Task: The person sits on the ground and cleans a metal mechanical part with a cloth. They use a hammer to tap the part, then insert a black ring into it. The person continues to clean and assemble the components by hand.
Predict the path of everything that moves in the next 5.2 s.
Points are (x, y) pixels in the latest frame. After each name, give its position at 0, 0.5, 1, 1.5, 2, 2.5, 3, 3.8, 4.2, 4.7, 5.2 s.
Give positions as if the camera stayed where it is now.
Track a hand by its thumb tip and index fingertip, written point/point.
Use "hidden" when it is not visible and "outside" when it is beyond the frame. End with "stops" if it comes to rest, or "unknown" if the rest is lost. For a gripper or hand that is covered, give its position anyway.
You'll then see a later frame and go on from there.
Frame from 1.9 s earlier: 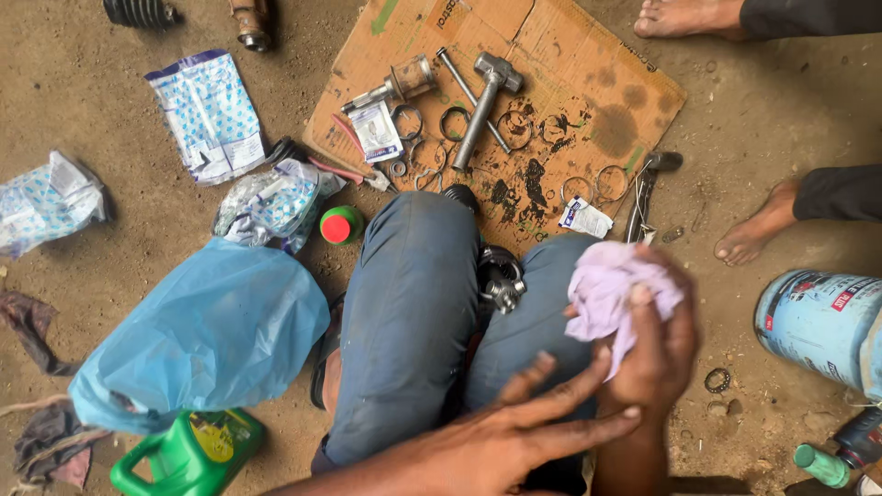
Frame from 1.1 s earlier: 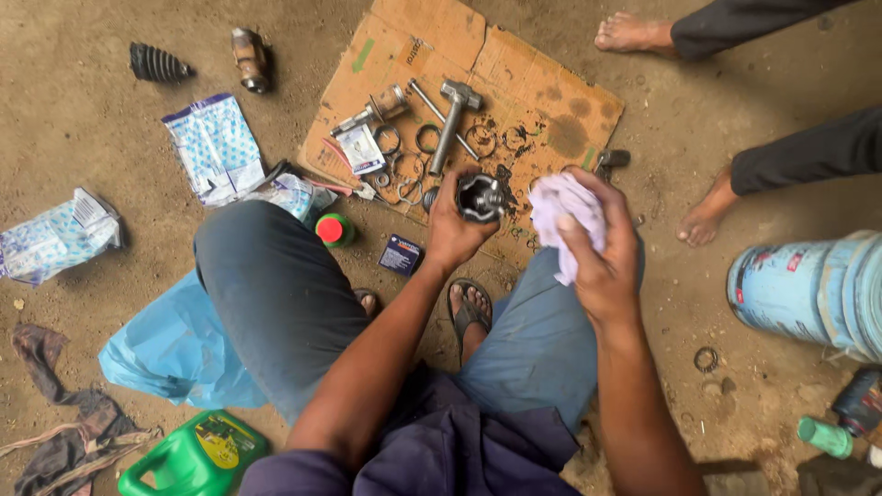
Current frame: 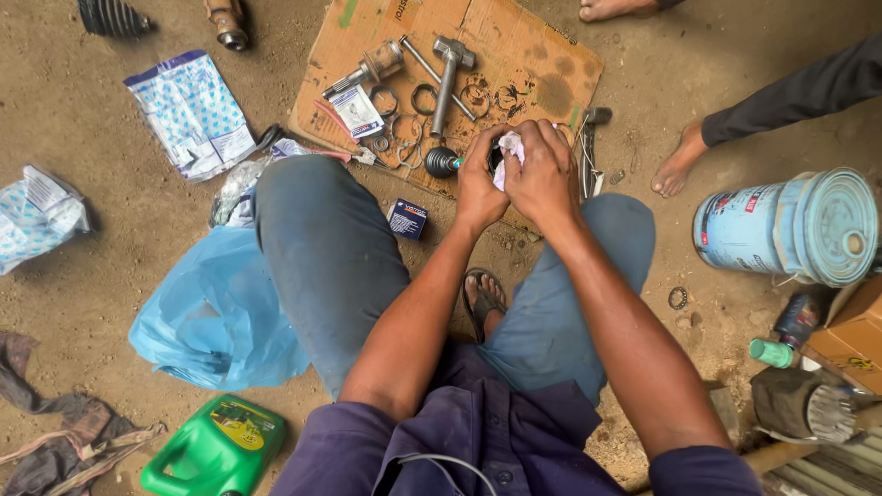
lilac cleaning cloth: (509, 154) (531, 230) (518, 225) (520, 212) (523, 218) (525, 217) (525, 225) (559, 204) (559, 199) (574, 190) (620, 217)
drive axle with CV joint and black boots: (493, 160) (502, 152) (517, 158) (518, 161) (520, 162) (524, 161) (525, 159) (532, 160) (517, 160) (517, 169) (511, 181)
thick black ring: hidden hidden hidden hidden hidden hidden hidden (528, 156) (515, 157) (550, 145) (633, 158)
white lobed plastic ring: hidden hidden hidden hidden hidden hidden hidden hidden hidden (551, 146) (581, 171)
left hand: (519, 167)/(506, 130) (523, 174)/(511, 122) (532, 174)/(527, 130) (534, 174)/(528, 133) (529, 173)/(534, 135) (532, 178)/(528, 138) (533, 171)/(525, 133) (540, 172)/(524, 135) (528, 186)/(519, 129) (520, 192)/(524, 127) (498, 175)/(532, 131)
right hand: (510, 155)/(516, 136) (516, 222)/(521, 183) (500, 202)/(511, 184) (511, 186)/(506, 176) (513, 186)/(506, 178) (515, 190)/(519, 177) (517, 193)/(515, 189) (538, 196)/(558, 179) (548, 177)/(553, 166) (548, 182)/(569, 163) (632, 192)/(631, 185)

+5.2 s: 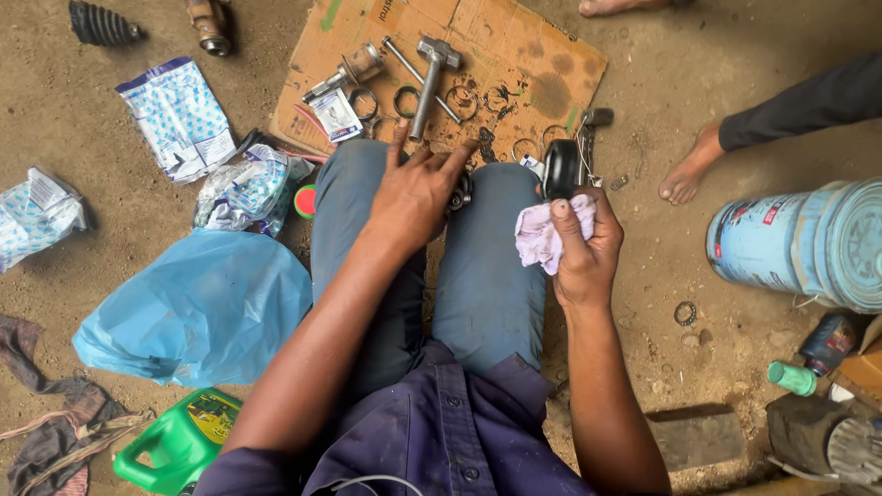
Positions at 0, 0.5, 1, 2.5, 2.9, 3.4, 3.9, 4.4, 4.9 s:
lilac cleaning cloth: (549, 231) (542, 275) (512, 276) (485, 282) (620, 258) (622, 223) (625, 192) (519, 276) (498, 200)
thick black ring: (561, 169) (538, 208) (480, 233) (297, 253) (369, 111) (355, 70) (347, 196) (413, 254) (417, 217)
white lobed plastic ring: (505, 183) (538, 210) (480, 234) (467, 222) (630, 206) (636, 174) (641, 144) (509, 222) (486, 173)
steel band ring: (362, 103) (362, 103) (362, 103) (362, 103) (362, 103) (379, 22) (412, 145) (475, 238) hidden
left hand: (436, 186)/(468, 141) (463, 233)/(487, 149) (461, 230)/(464, 200) (293, 241)/(299, 220) (361, 109)/(364, 108) (370, 45)/(369, 45) (364, 156)/(382, 153) (450, 235)/(458, 222) (412, 201)/(449, 130)
right hand: (559, 205)/(561, 198) (574, 234)/(546, 230) (500, 248)/(497, 236) (494, 245)/(482, 234) (642, 224)/(638, 218) (562, 214)/(561, 213) (672, 161)/(647, 164) (501, 255)/(494, 240) (473, 196)/(475, 185)

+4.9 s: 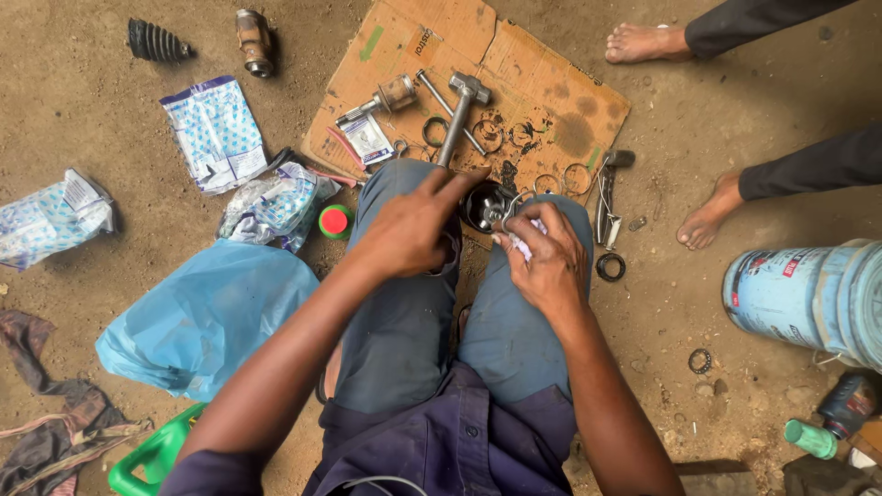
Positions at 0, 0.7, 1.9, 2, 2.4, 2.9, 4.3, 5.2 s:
lilac cleaning cloth: (525, 241) (515, 245) (516, 221) (514, 218) (508, 206) (508, 206) (502, 221) (495, 220)
drive axle with CV joint and black boots: (487, 207) (486, 196) (467, 190) (465, 187) (466, 180) (472, 177) stops
thick black ring: (445, 254) (455, 247) (440, 243) (440, 241) (447, 234) stops
white lobed plastic ring: (514, 214) (520, 199) (493, 183) (489, 181) (496, 165) (494, 166) (478, 180) (467, 177)
left hand: (441, 237)/(482, 172) (491, 230)/(486, 167) (485, 225)/(477, 167) (482, 223)/(475, 164) (484, 214)/(469, 156) (484, 213)/(474, 152) (457, 178)/(474, 159) (464, 187)/(471, 152)
right hand: (500, 236)/(503, 225) (490, 224)/(507, 210) (494, 205)/(495, 193) (496, 205)/(496, 194) (489, 191)/(495, 176) (496, 174)/(497, 172) (490, 205)/(484, 183) (480, 224)/(465, 203)

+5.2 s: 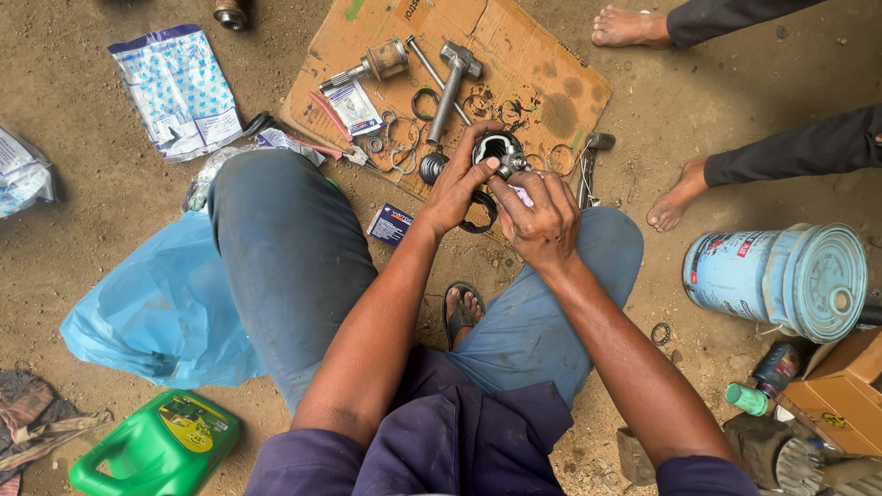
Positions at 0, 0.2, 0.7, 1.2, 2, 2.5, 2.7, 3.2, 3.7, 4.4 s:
lilac cleaning cloth: (522, 197) (529, 194) (524, 201) (529, 202) (528, 206) (542, 204) (542, 203) (541, 202) (533, 199) (513, 217)
left hand: (495, 162)/(498, 128) (486, 161)/(491, 128) (482, 151)/(501, 125) (483, 170)/(498, 142) (487, 159)/(502, 145) (489, 172)/(505, 147) (489, 170)/(503, 146) (491, 168)/(502, 144) (488, 166)/(502, 141) (488, 190)/(506, 148)
right hand: (504, 201)/(496, 179) (508, 186)/(525, 161) (503, 192)/(519, 155) (504, 193)/(521, 160) (507, 196)/(524, 177) (514, 201)/(522, 178) (514, 200)/(523, 176) (516, 196)/(525, 174) (500, 189)/(527, 173) (505, 190)/(516, 162)

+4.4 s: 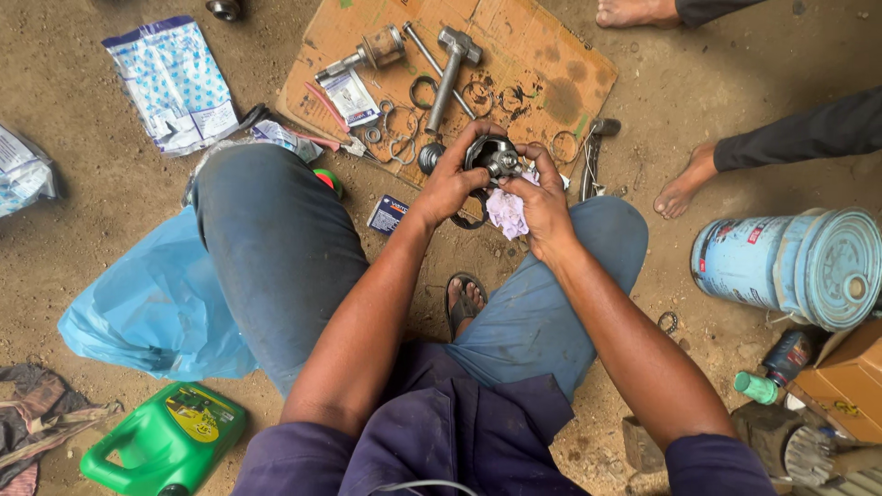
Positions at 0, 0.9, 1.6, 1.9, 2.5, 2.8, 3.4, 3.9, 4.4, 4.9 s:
lilac cleaning cloth: (510, 208) (499, 215) (520, 221) (526, 217) (530, 213) (517, 207) (525, 177) (485, 204) (536, 235) (519, 239)
drive axle with CV joint and black boots: (492, 160) (491, 167) (498, 175) (495, 174) (480, 132) (489, 147) (613, 115) (497, 147) (504, 162) (502, 170)
thick black ring: (470, 209) (466, 220) (465, 224) (463, 218) (478, 191) (513, 222) (447, 150) hidden hidden hidden
white lobed plastic ring: (489, 156) hidden (497, 175) (492, 174) (477, 134) (510, 154) hidden hidden hidden hidden
left hand: (483, 181)/(501, 137) (485, 188)/(498, 151) (500, 215)/(516, 140) (498, 201)/(511, 140) (499, 164)/(485, 106) (542, 204)/(535, 114) (498, 157)/(478, 105) (512, 184)/(511, 124) (512, 182)/(512, 133) (508, 194)/(511, 144)
right hand: (501, 181)/(512, 151) (500, 184)/(512, 163) (505, 197)/(516, 163) (513, 195)/(511, 155) (528, 162)/(509, 186) (536, 138)/(493, 162) (533, 135)/(550, 125) (480, 173)/(492, 146) (509, 195)/(519, 175) (498, 202)/(512, 188)

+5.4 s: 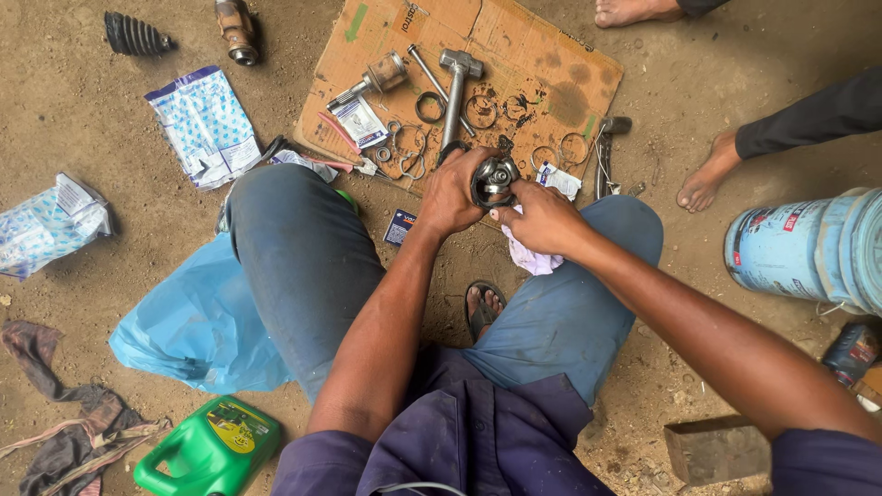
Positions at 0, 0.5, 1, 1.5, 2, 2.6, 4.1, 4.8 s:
lilac cleaning cloth: (531, 249) (512, 245) (526, 246) (534, 218) (533, 236) (537, 222) (618, 260) (559, 297)
thick black ring: hidden hidden hidden hidden hidden hidden (608, 199) (532, 242)
left hand: (501, 195)/(498, 156) (503, 192)/(491, 153) (492, 190)/(491, 156) (497, 193)/(496, 154) (498, 190)/(496, 150) (501, 191)/(500, 152) (468, 212)/(499, 164) (525, 235)/(517, 223)
right hand: (496, 214)/(502, 196) (486, 216)/(498, 200) (494, 212)/(497, 201) (509, 212)/(523, 188) (529, 190)/(530, 173) (534, 185)/(541, 170) (626, 209)/(630, 194) (549, 249)/(544, 238)

